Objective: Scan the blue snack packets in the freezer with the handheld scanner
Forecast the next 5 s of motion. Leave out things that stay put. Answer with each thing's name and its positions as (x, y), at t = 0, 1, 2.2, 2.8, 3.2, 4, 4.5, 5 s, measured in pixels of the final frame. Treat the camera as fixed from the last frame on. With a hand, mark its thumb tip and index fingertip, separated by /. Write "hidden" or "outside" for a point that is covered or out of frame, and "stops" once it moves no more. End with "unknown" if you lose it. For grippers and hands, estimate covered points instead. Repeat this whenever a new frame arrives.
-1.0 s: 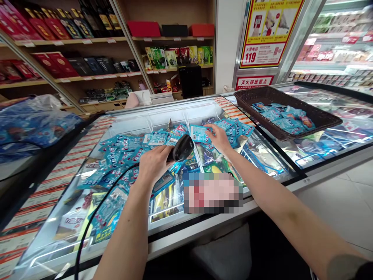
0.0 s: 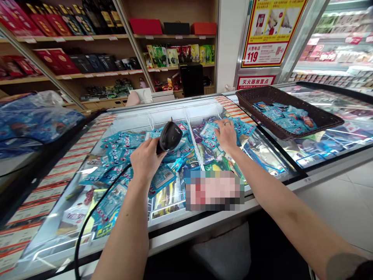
black handheld barcode scanner: (170, 136) (155, 132) (163, 135) (164, 135) (181, 142) (180, 144) (170, 137) (165, 135)
blue snack packet: hidden hidden (188, 145) (197, 135) (199, 126) (200, 125) (205, 128) (205, 129)
left hand: (166, 149)/(161, 141) (154, 146)/(147, 139) (160, 149)/(155, 143) (161, 149)/(155, 142) (172, 154)/(171, 144) (172, 155)/(170, 146) (164, 151)/(160, 142) (162, 148)/(156, 143)
right hand: (216, 127)/(214, 122) (187, 153)/(182, 149) (193, 150)/(185, 141) (197, 136)/(203, 137) (203, 127)/(207, 128) (204, 126)/(208, 128) (209, 128)/(212, 120) (201, 138)/(199, 135)

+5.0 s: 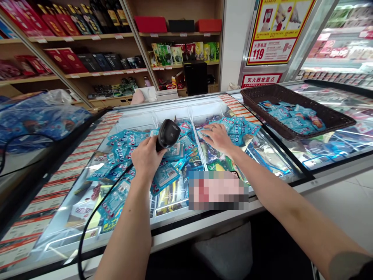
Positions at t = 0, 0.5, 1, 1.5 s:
blue snack packet: hidden hidden (187, 143) (200, 131)
right hand: (205, 137)/(202, 134) (197, 142)/(201, 142) (191, 144)/(197, 147) (208, 128)/(208, 129)

